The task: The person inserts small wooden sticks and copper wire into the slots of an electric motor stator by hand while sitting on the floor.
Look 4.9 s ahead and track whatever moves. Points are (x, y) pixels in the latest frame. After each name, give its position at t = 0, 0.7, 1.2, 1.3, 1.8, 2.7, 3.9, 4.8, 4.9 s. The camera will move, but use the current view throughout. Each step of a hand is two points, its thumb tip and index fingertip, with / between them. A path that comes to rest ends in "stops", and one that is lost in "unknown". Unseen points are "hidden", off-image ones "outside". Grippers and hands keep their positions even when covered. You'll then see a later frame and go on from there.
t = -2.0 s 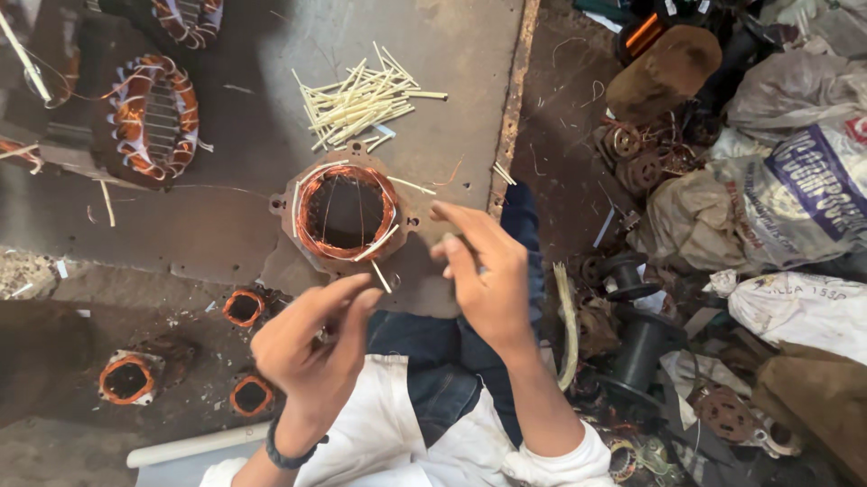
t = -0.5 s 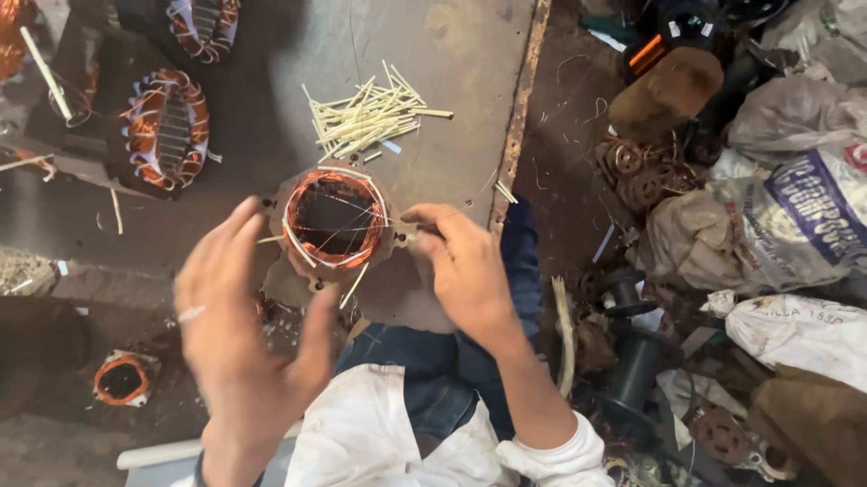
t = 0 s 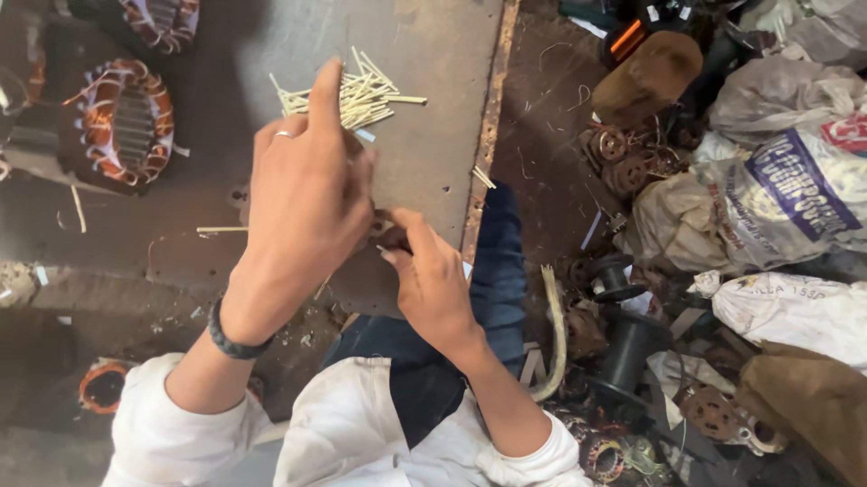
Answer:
large copper-wound stator with rusty frame: (296, 219) (276, 220) stops
small copper-wound stator with silver frame: (106, 387) (106, 387) (106, 387) (106, 387) (106, 387) (95, 382) outside (417, 43) outside
left hand: (371, 147)/(336, 66) (145, 351)/(142, 342) (232, 395)/(225, 386) (223, 390)/(212, 379) (231, 343)/(228, 329) (184, 348)/(165, 344) outside unknown
right hand: (390, 243)/(390, 208) (406, 225)/(395, 212) (470, 225)/(465, 228) (469, 224)/(467, 232) (484, 227)/(484, 236) (476, 235)/(490, 240) (440, 270)/(435, 267) (431, 256)/(426, 252) (439, 251)/(433, 249)

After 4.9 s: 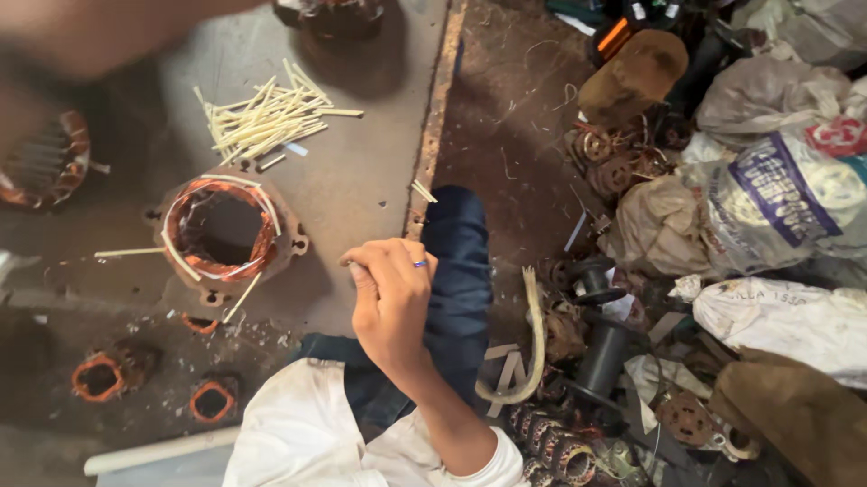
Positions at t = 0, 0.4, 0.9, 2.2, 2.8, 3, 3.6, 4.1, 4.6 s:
large copper-wound stator with rusty frame: (221, 233) (221, 233) (292, 196) (263, 197) stops
thin cream sleeve stick: hidden hidden hidden hidden hidden (410, 256) (429, 250) (433, 265) (453, 267)
left hand: (290, 57)/(277, 32) (194, 287)/(147, 251) (237, 277)/(170, 163) (302, 165)/(314, 145) (291, 245)/(262, 221) (307, 235)/(291, 226) (329, 239)/(320, 232) (376, 279)/(380, 268) (392, 288)/(389, 276)
right hand: (356, 263)/(349, 261) (387, 241)/(381, 237) (360, 288)/(349, 285) (368, 207)/(347, 209) (396, 259)/(392, 253) (403, 260)/(401, 251) (420, 252)/(418, 244) (417, 262)/(424, 248) (429, 252)/(431, 256)

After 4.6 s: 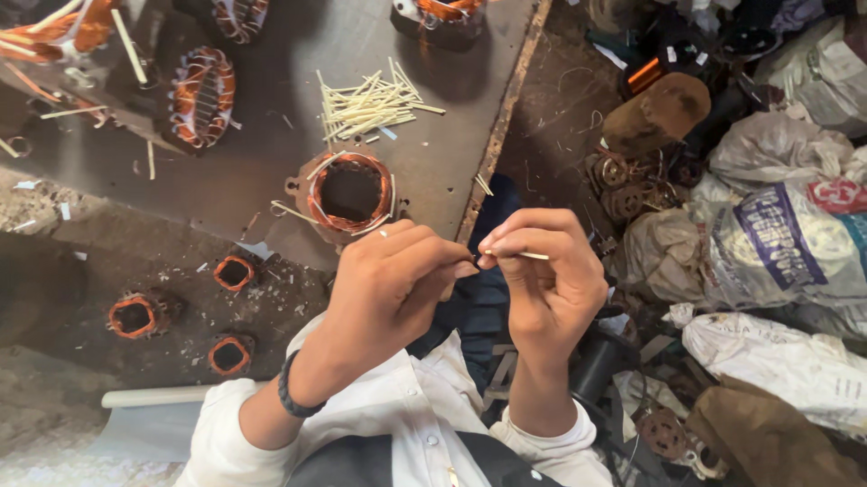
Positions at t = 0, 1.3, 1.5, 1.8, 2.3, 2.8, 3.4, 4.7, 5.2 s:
thin cream sleeve stick: (522, 254) (502, 264) (479, 264) (436, 254) (372, 239) (370, 240) hidden hidden hidden
left hand: (461, 273)/(462, 261) (444, 273)/(435, 236) (428, 262)/(418, 252) (431, 285)/(425, 250) (294, 314)/(291, 304) (370, 318)/(389, 289) (316, 267)/(310, 251) (417, 243)/(423, 233) (409, 246)/(411, 233)
right hand: (500, 241)/(501, 245) (486, 259)/(499, 254) (467, 259)/(476, 253) (428, 265)/(430, 255) (384, 220)/(392, 202) (419, 239)/(423, 230) (413, 262)/(424, 245) (440, 242)/(444, 227) (428, 249)/(433, 246)

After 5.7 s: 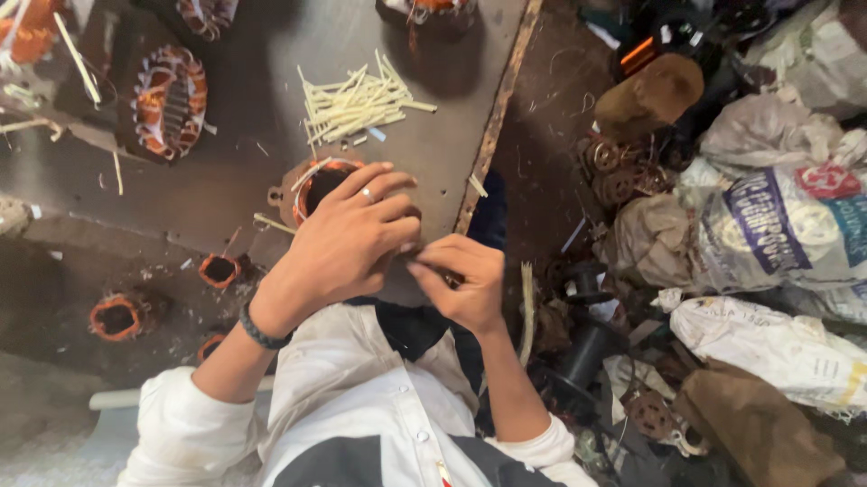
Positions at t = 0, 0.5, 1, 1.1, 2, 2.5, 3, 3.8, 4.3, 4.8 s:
left hand: (390, 256)/(398, 242) (386, 256)/(397, 239) (386, 257)/(398, 241) (384, 260)/(399, 242) (393, 257)/(400, 241) (413, 259)/(431, 234) (409, 252)/(420, 249) (405, 251)/(414, 248) (406, 248)/(418, 249) (407, 267)/(448, 224)
right hand: (423, 249)/(424, 244) (419, 253)/(423, 249) (414, 255)/(417, 250) (419, 254)/(421, 250) (430, 280)/(433, 276) (438, 277)/(453, 255) (436, 258)/(441, 248) (431, 265)/(436, 257) (432, 263)/(437, 260) (522, 240)/(531, 226)

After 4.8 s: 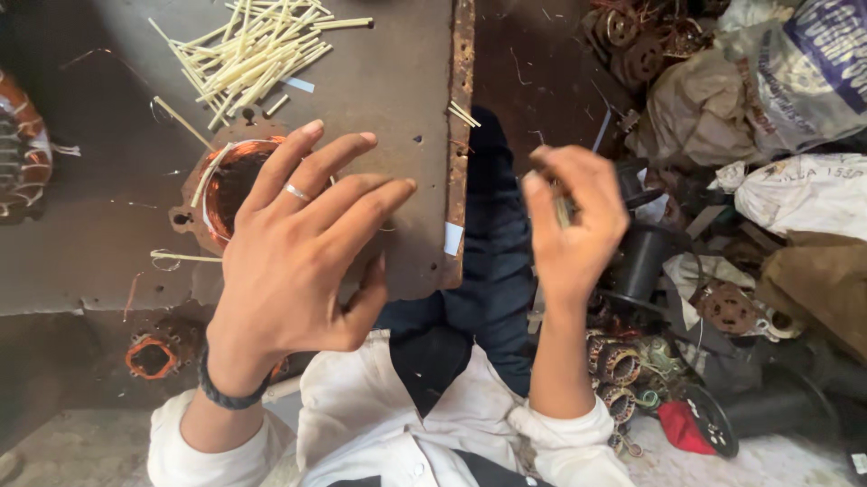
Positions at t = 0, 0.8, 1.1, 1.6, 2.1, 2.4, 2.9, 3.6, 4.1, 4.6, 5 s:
large copper-wound stator with rusty frame: (255, 192) (255, 192) (269, 194) (291, 207) (291, 207) (293, 188) (286, 189) stops
left hand: (367, 261)/(402, 189) (348, 328)/(344, 295) (349, 353)/(254, 298) (272, 298)/(292, 265) (282, 271)/(291, 248) (313, 268)/(317, 230) (323, 221)/(311, 213) (324, 233)/(318, 236) (286, 297)/(299, 236) (272, 313)/(298, 280) (176, 271)/(180, 265)
right hand: (518, 178)/(525, 156) (408, 190)/(403, 215) (401, 219)/(363, 160) (345, 316)/(354, 291) (370, 260)/(363, 238) (386, 234)/(387, 203) (349, 198)/(345, 189) (366, 175)/(345, 177) (361, 166)/(350, 170) unknown

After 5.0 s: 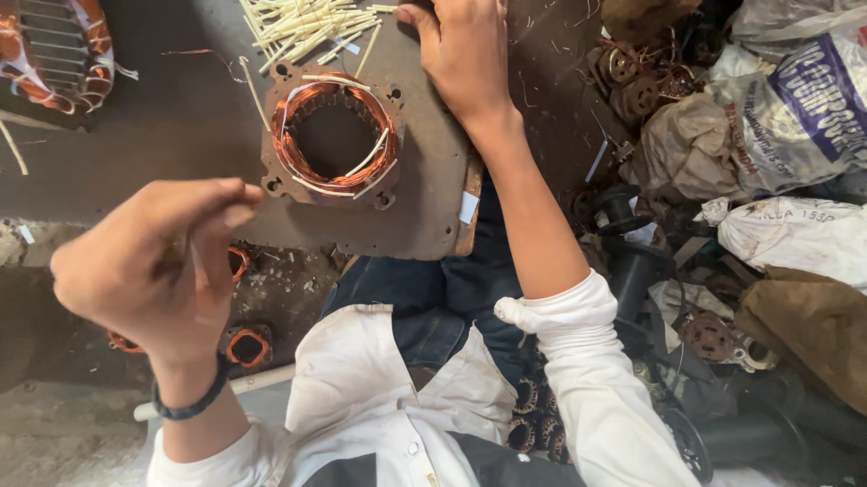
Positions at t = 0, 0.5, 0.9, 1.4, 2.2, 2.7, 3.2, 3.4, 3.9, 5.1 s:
thin cream sleeve stick: (383, 8) (383, 8) (388, 12) (497, 95) (587, 241) (573, 246) (588, 251) (564, 249) (536, 246) (361, 216)
left hand: (227, 193)/(234, 186) (363, 168)/(387, 176) (462, 187)/(462, 182) (490, 238)/(483, 225) (499, 258)/(492, 254) (505, 259)/(497, 256) (501, 262)/(499, 254) (496, 264)/(497, 252) (472, 256)/(461, 211) (347, 420)/(332, 392)

